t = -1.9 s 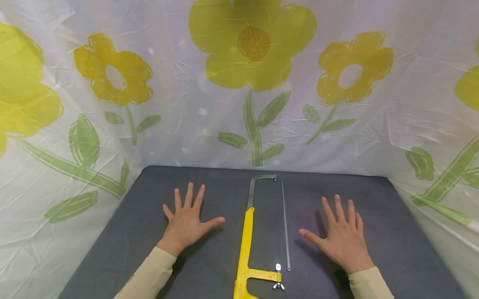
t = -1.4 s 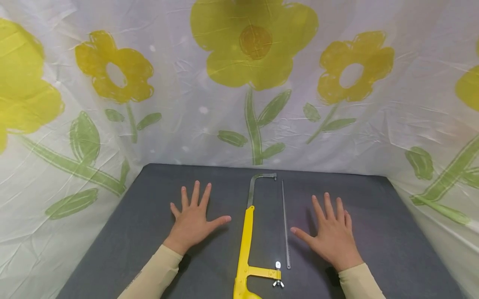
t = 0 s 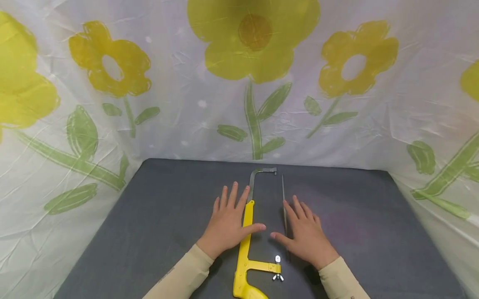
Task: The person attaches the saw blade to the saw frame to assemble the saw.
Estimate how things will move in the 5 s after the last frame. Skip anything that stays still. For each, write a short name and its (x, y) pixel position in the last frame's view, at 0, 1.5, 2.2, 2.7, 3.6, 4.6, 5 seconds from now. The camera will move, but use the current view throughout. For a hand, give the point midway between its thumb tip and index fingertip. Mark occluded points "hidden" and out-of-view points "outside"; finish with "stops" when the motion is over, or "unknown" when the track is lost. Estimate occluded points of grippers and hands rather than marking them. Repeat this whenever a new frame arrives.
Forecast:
left hand: (251, 205) (249, 216) (246, 218) stops
right hand: (274, 216) (279, 221) (281, 227) (284, 228) (284, 230) (283, 225) (283, 224)

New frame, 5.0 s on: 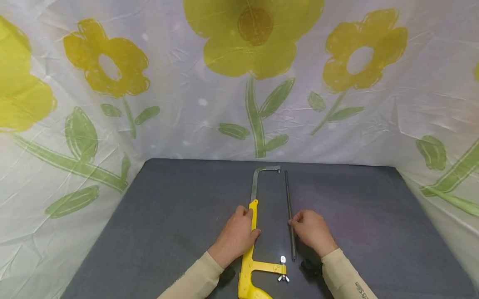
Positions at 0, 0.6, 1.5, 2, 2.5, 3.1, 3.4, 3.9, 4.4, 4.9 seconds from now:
right hand: (287, 224) (286, 222) (281, 222) (281, 222) (280, 221) (278, 223) stops

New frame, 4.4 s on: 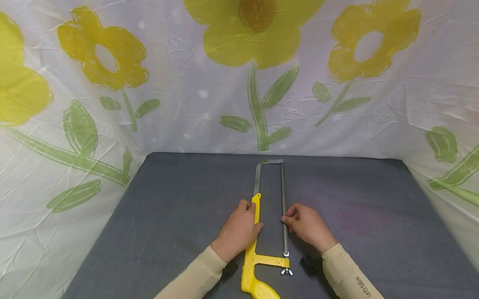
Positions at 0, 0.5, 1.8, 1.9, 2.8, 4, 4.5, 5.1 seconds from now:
right hand: (280, 219) (280, 219) (284, 272) stops

